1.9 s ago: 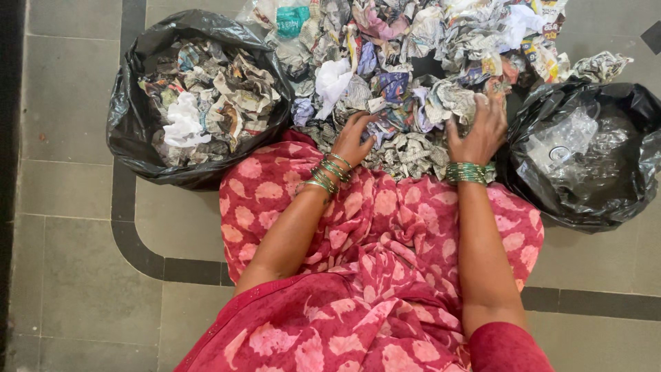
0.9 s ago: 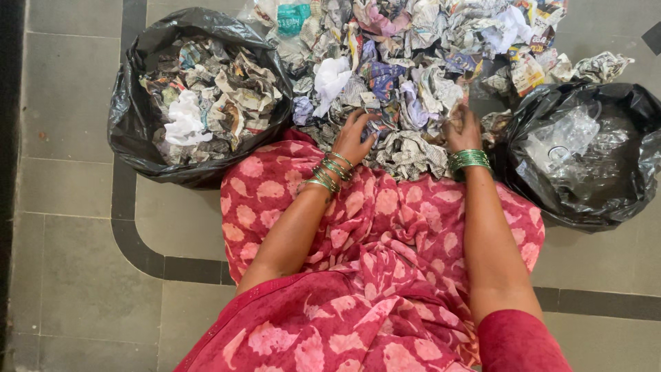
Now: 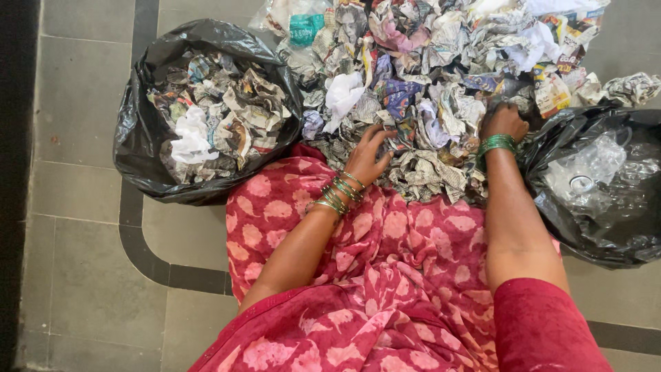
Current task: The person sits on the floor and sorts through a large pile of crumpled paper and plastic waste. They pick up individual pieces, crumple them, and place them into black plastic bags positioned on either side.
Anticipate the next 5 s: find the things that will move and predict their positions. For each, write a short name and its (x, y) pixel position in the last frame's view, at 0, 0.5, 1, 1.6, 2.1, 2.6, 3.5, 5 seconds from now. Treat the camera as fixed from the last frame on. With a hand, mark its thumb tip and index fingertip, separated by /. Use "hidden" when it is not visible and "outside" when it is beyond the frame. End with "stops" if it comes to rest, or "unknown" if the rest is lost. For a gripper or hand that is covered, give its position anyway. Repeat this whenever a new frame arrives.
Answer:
clear plastic piece: hidden (522, 97) (437, 151) (469, 168) (557, 179) (549, 182) stops
black bag holding clear plastic: (597, 184) (597, 184) (597, 184) (597, 184) (597, 184) (597, 184) (599, 156) (585, 163)
left hand: (390, 154)/(393, 133) (388, 150)/(387, 131) (422, 156)/(404, 117) (445, 165)/(443, 149) (531, 201)/(538, 175) (536, 207)/(534, 176) (538, 241)/(540, 189) (358, 134)/(360, 118)
right hand: (493, 109)/(500, 109) (525, 102)/(528, 104) (474, 172)/(473, 161) (470, 170)/(495, 161) (559, 185)/(573, 185) (599, 197)/(592, 188) outside (405, 190)/(400, 156)

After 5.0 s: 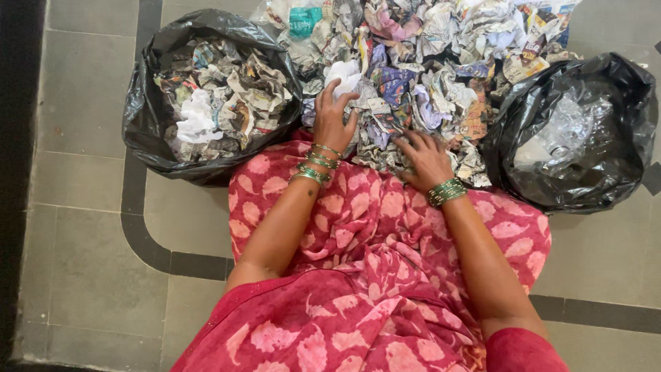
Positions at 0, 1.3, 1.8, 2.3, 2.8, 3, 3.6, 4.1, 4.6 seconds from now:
crumpled white printed paper: hidden (403, 144) (463, 131) (412, 148) (406, 129) (401, 133) (423, 142) (412, 123) (430, 129)
left hand: (354, 114)/(355, 98) (390, 136)/(390, 107) (379, 120)/(372, 97) (405, 154)/(407, 146) (389, 129)/(392, 124) (385, 124)/(394, 137) (407, 147)/(407, 123) (380, 115)/(375, 102) (393, 131)/(386, 114)
right hand: (400, 169)/(394, 135) (416, 143)/(420, 125) (472, 123)/(483, 110) (422, 141)/(433, 121) (406, 146)/(429, 115) (394, 155)/(399, 133) (445, 133)/(437, 143) (451, 129)/(461, 114) (467, 122)/(468, 117)

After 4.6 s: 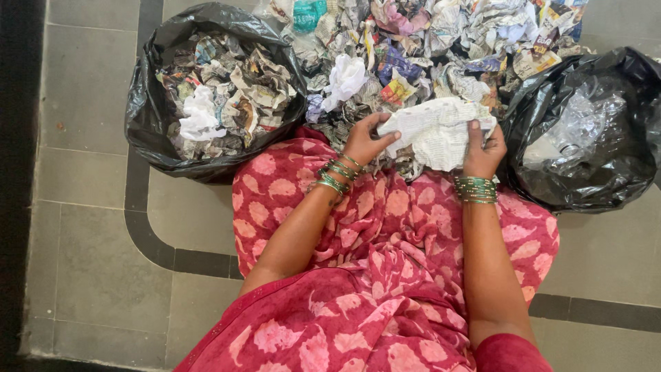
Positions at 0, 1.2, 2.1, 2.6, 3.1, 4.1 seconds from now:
crumpled white printed paper: (436, 130) (426, 132) (428, 112) (401, 143) (405, 147) (346, 132)
left hand: (399, 132)/(391, 114) (371, 129)/(388, 110) (376, 127)/(389, 96) (398, 141)/(402, 118) (399, 144)/(404, 121) (358, 136)/(346, 105)
right hand: (473, 122)/(475, 118) (466, 138)/(465, 136) (451, 134)/(453, 124) (396, 155)/(408, 127) (411, 143)/(407, 130) (357, 138)/(346, 118)

